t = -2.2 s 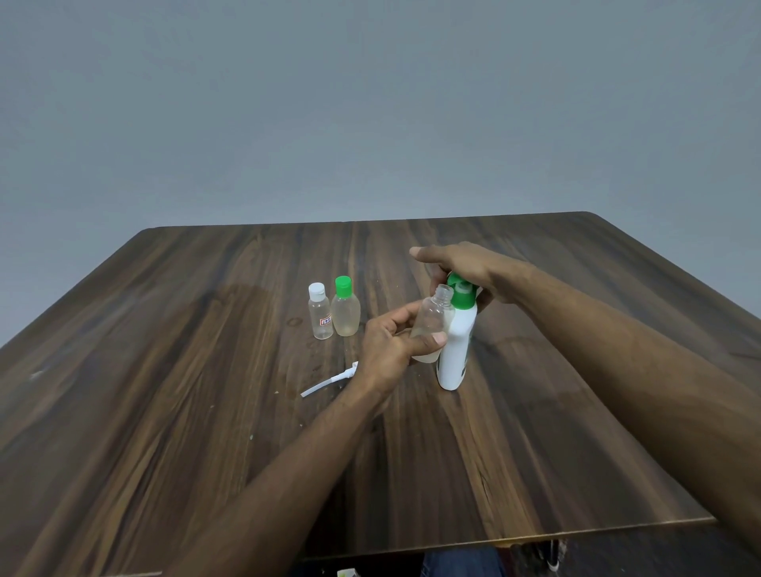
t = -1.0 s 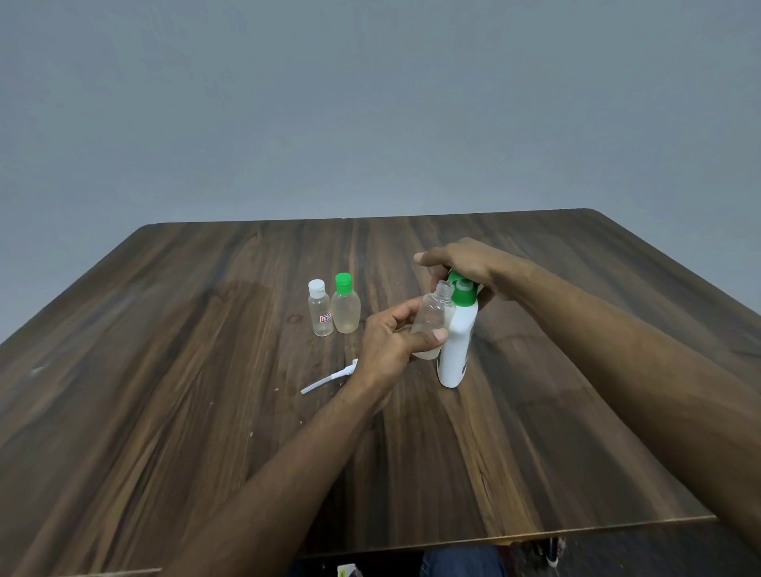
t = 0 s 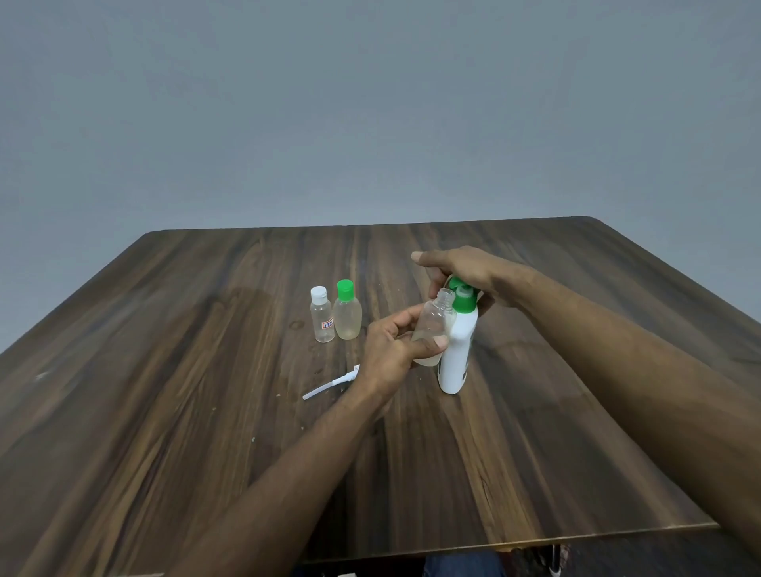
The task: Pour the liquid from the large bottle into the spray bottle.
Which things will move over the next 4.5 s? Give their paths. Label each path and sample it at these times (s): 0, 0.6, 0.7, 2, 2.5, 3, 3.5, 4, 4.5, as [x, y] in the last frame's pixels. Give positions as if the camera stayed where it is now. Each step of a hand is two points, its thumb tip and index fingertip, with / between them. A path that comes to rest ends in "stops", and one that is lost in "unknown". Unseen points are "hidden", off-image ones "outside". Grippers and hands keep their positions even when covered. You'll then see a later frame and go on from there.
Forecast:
right hand: [409, 256]/[437, 287] [412, 262]/[437, 289] [416, 266]/[434, 293] [413, 262]/[436, 289] [414, 263]/[436, 289] [413, 270]/[432, 292] stops

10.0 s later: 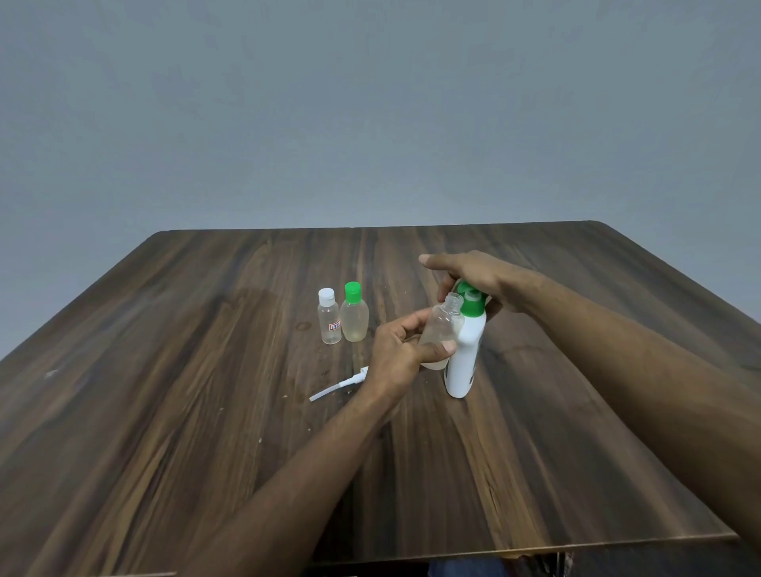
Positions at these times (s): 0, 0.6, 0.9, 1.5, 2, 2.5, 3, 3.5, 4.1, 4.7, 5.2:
right hand: [418, 259]/[439, 295] [418, 259]/[438, 294] [421, 272]/[440, 295] [420, 267]/[439, 293] [425, 270]/[444, 292] [424, 272]/[442, 291] [426, 275]/[443, 291] [427, 272]/[443, 291] [421, 263]/[443, 292] stops

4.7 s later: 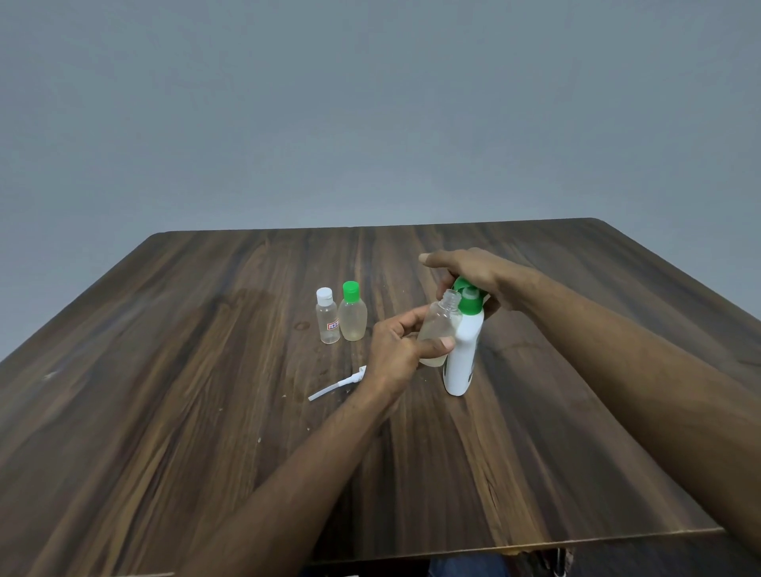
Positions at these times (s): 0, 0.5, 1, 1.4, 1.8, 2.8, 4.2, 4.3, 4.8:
right hand: [418, 257]/[440, 289] [417, 260]/[441, 289] [417, 262]/[441, 287] [422, 269]/[441, 289] [426, 271]/[442, 288] [423, 268]/[443, 288] [419, 259]/[440, 288] stops

